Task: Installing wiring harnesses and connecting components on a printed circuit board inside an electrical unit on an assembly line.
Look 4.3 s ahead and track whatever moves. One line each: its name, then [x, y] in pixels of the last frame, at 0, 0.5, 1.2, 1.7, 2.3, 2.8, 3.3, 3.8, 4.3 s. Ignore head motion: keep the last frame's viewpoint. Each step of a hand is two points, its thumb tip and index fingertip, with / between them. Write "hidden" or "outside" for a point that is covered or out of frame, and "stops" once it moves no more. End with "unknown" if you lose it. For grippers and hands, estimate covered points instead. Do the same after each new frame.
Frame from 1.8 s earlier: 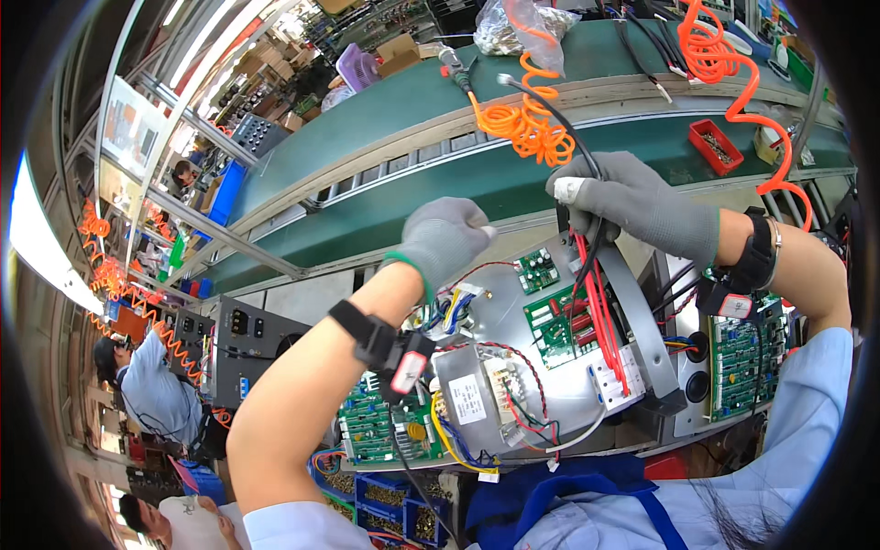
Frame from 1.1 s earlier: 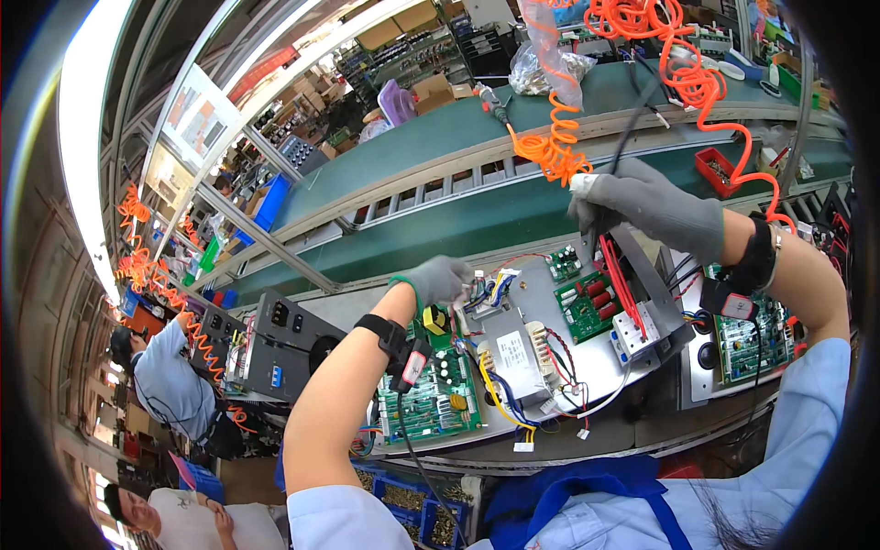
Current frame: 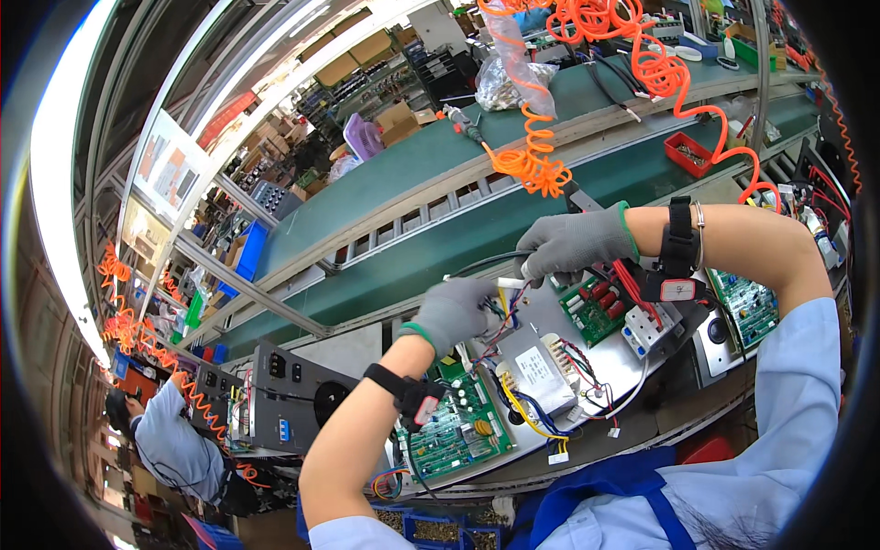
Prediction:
black sleeved cable with small connector: [523, 254] [519, 251] [507, 264] [496, 259] [490, 271] [512, 249] [535, 226] [557, 202] [601, 206]
green and black twisted wire: [488, 302] [454, 303] [475, 278] hidden hidden hidden hidden [528, 267] [552, 254]
yellow, blue and white harness with white connector: [507, 302] [507, 302] [507, 302] [499, 302] [490, 303] [482, 294] [485, 296] [455, 293] hidden
white sleeved cable with connector: [459, 319] [461, 338] stops
left hand: [489, 321]/[497, 289] [419, 302]/[420, 293] [462, 272]/[461, 262] [493, 299]/[503, 288] [490, 293]/[496, 289] [473, 286]/[472, 295] [481, 290]/[480, 294] [447, 282]/[448, 281] [543, 263]/[549, 259]
right hand: [528, 276]/[530, 281] [521, 272]/[530, 283] [496, 284]/[509, 286] [480, 276]/[499, 279] [516, 315]/[486, 289] [532, 265]/[523, 253] [530, 305]/[540, 285] [560, 225]/[571, 223] [559, 225]/[587, 241]

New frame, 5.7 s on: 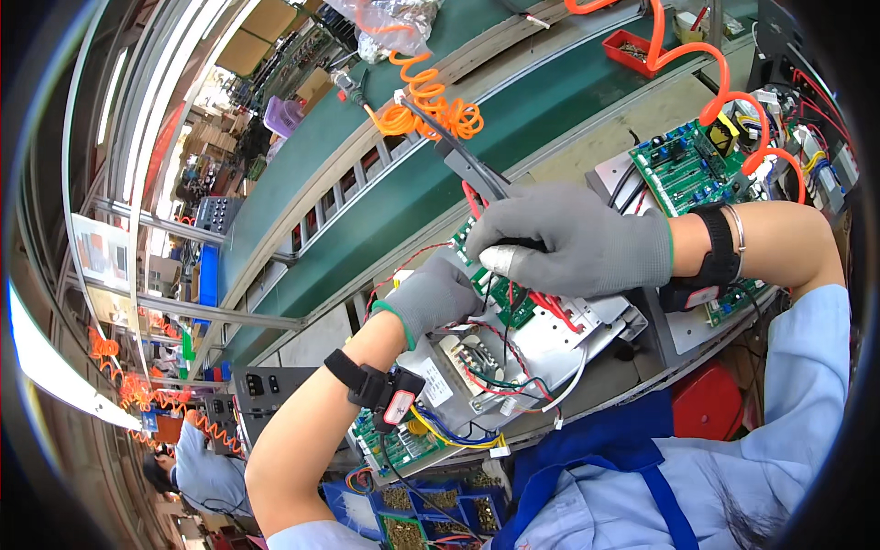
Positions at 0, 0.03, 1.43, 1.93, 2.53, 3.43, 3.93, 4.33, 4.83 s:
black sleeved cable with small connector: [488, 186] [487, 187] [554, 207] [565, 237] [580, 282] [580, 282] hidden hidden hidden
green and black twisted wire: [488, 291] [487, 292] [429, 306] [429, 306] [429, 306] hidden hidden hidden hidden
yellow, blue and white harness with white connector: hidden hidden [410, 297] [422, 302] [318, 393] [339, 393] [351, 405] [399, 356] [408, 353]
left hand: [479, 307]/[467, 303] [481, 307]/[468, 299] [372, 288]/[377, 281] [445, 275]/[431, 262] [330, 407]/[320, 405] [341, 412]/[333, 398] [352, 419]/[348, 392] [393, 421]/[362, 406] [405, 425]/[381, 416]
right hand: [499, 262]/[483, 252] [499, 264]/[483, 252] [574, 159]/[583, 149] [385, 307]/[379, 269] [338, 375]/[311, 359] [351, 374]/[328, 371] [362, 417]/[385, 396] [417, 372]/[435, 345] [420, 370]/[443, 347]

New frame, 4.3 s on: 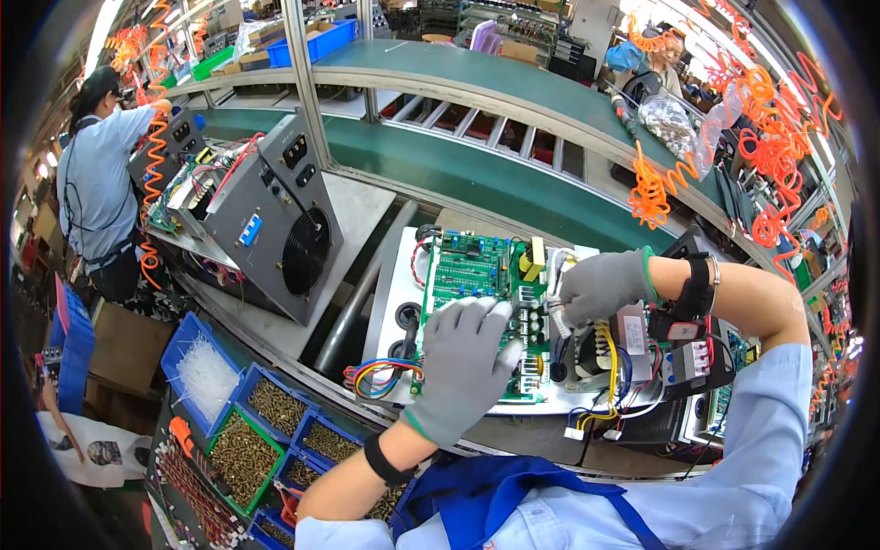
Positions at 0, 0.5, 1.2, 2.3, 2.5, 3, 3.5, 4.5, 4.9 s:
yellow, blue and white harness with white connector: [557, 296] [561, 300] [560, 309] [558, 320] [559, 318] [562, 327] [550, 313] [586, 292] [586, 292]
white sleeved cable with connector: [558, 261] [558, 261] [558, 261] [558, 261] [558, 261] [558, 261] [558, 261] [566, 241] [568, 233]
thin red and black twisted wire: [664, 250] [664, 250] [664, 250] [664, 250] [664, 250] [664, 250] [664, 250] [664, 250] [621, 241]
left hand: [512, 344]/[508, 305] [513, 357]/[496, 329] [511, 356]/[499, 337] [507, 358]/[494, 343] [510, 357]/[499, 343] [508, 360]/[496, 348] [507, 361]/[499, 349] [533, 257]/[531, 228] [586, 217]/[586, 220]
right hand: [571, 321]/[582, 315] [565, 322]/[588, 321] [562, 329]/[581, 329] [550, 330]/[570, 340] [550, 335]/[571, 338] [556, 348]/[577, 345] [544, 343]/[565, 339] [751, 343]/[736, 330] [646, 234]/[628, 219]

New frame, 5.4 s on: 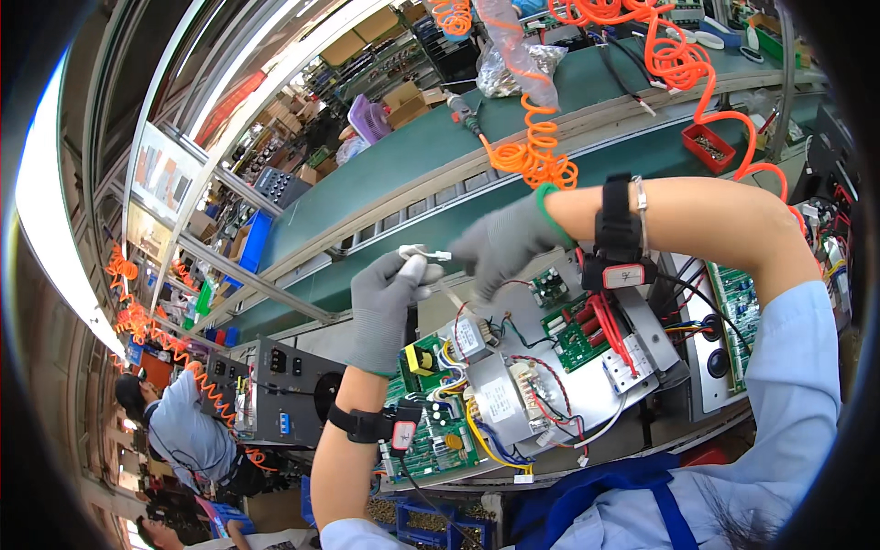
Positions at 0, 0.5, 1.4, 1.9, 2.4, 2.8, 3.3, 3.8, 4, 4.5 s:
white sleeved cable with connector: [419, 261] [465, 262] [483, 297] hidden hidden hidden hidden [567, 275] stops
left hand: [417, 258]/[425, 251] [458, 224]/[472, 226] [542, 237]/[530, 252] [550, 275]/[536, 286] [549, 272]/[529, 288] [550, 276]/[528, 289] [556, 278]/[533, 289] [558, 273]/[542, 284] [560, 278]/[546, 283] [555, 265]/[539, 271]
right hand: [502, 294]/[473, 267] [493, 215]/[473, 197] [582, 196]/[579, 184] [655, 338]/[631, 292] [653, 347]/[628, 290] [654, 346]/[627, 290] [655, 345]/[626, 291] [655, 344]/[629, 291] [653, 348]/[625, 293] [658, 354]/[633, 285]

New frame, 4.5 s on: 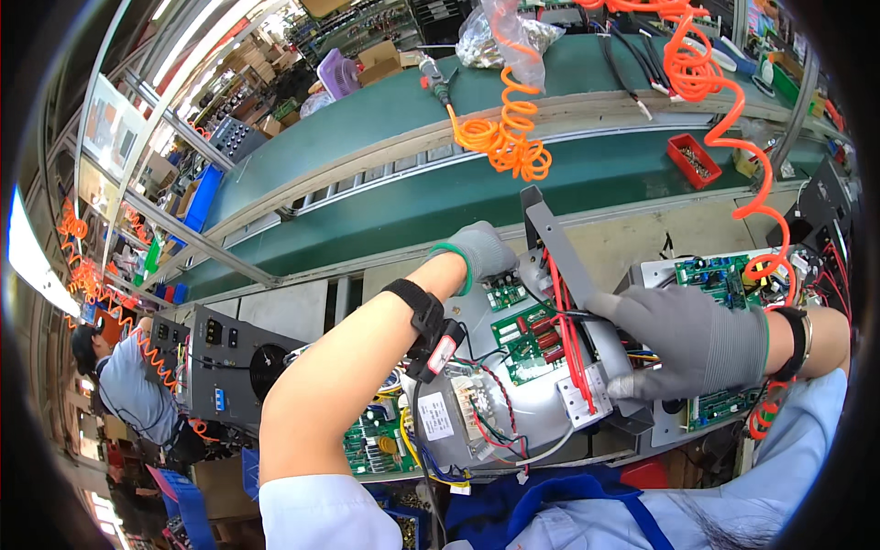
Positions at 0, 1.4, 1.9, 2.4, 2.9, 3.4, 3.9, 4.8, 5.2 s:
white sleeved cable with connector: [528, 271] [523, 276] [532, 272] [458, 277] [460, 286] [460, 286] [460, 286] [460, 286] [472, 284]
thin red and black twisted wire: [448, 284] [448, 284] [448, 284] [448, 284] [448, 284] [448, 284] [448, 294] [469, 281] [453, 304]
left hand: [512, 259]/[494, 262] [543, 264]/[519, 268] [528, 270]/[510, 275] [522, 253]/[510, 236] [501, 410]/[509, 394] [518, 404]/[515, 391] [469, 276]/[465, 264] [505, 243]/[510, 240] [513, 271]/[501, 263]
right hand: [618, 392]/[602, 309] [622, 385]/[648, 370] [628, 380]/[642, 372] [529, 467]/[534, 447] [509, 465]/[512, 449] [513, 474]/[516, 456] [571, 478]/[579, 465] [580, 461]/[589, 449] [581, 460]/[589, 447]

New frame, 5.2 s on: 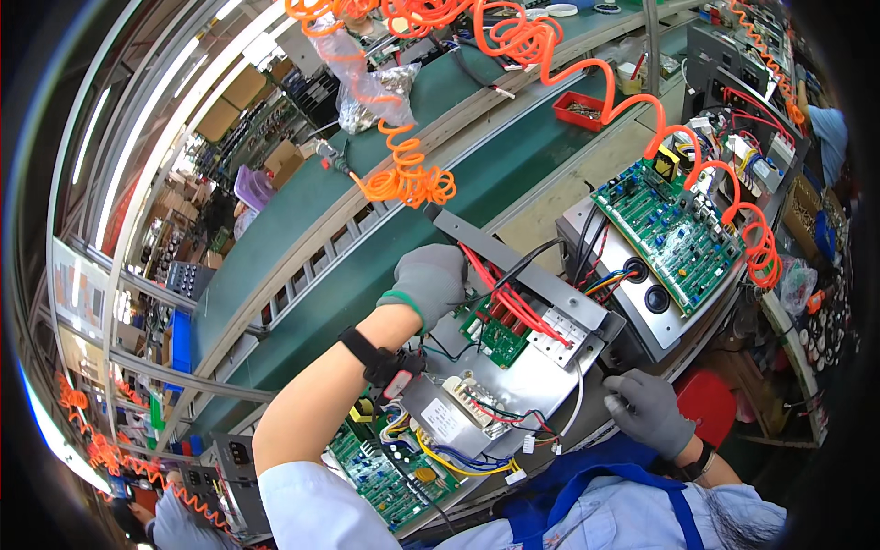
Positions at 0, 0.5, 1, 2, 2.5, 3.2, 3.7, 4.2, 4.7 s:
white sleeved cable with connector: [424, 302] [435, 298] [446, 295] [446, 299] [444, 302] [434, 314] [422, 328] stops
red, green and black wire bundle: [509, 417] [509, 417] [509, 417] [509, 417] [509, 417] [509, 417] [509, 417] [570, 412] [591, 389]
left hand: [460, 281]/[448, 280] [472, 279]/[457, 271] [459, 275]/[453, 264] [459, 276]/[451, 266] [454, 283]/[448, 268] [474, 276]/[464, 268] [478, 337]/[479, 313] [548, 394]/[553, 384] [570, 376]/[568, 378]
right hand: [610, 402]/[610, 387] [611, 407]/[611, 391] [612, 405]/[612, 390] [622, 384]/[621, 369] [593, 340]/[599, 286] [593, 339]/[596, 296] [548, 422]/[548, 397] [588, 430]/[585, 418] [606, 396]/[596, 385]

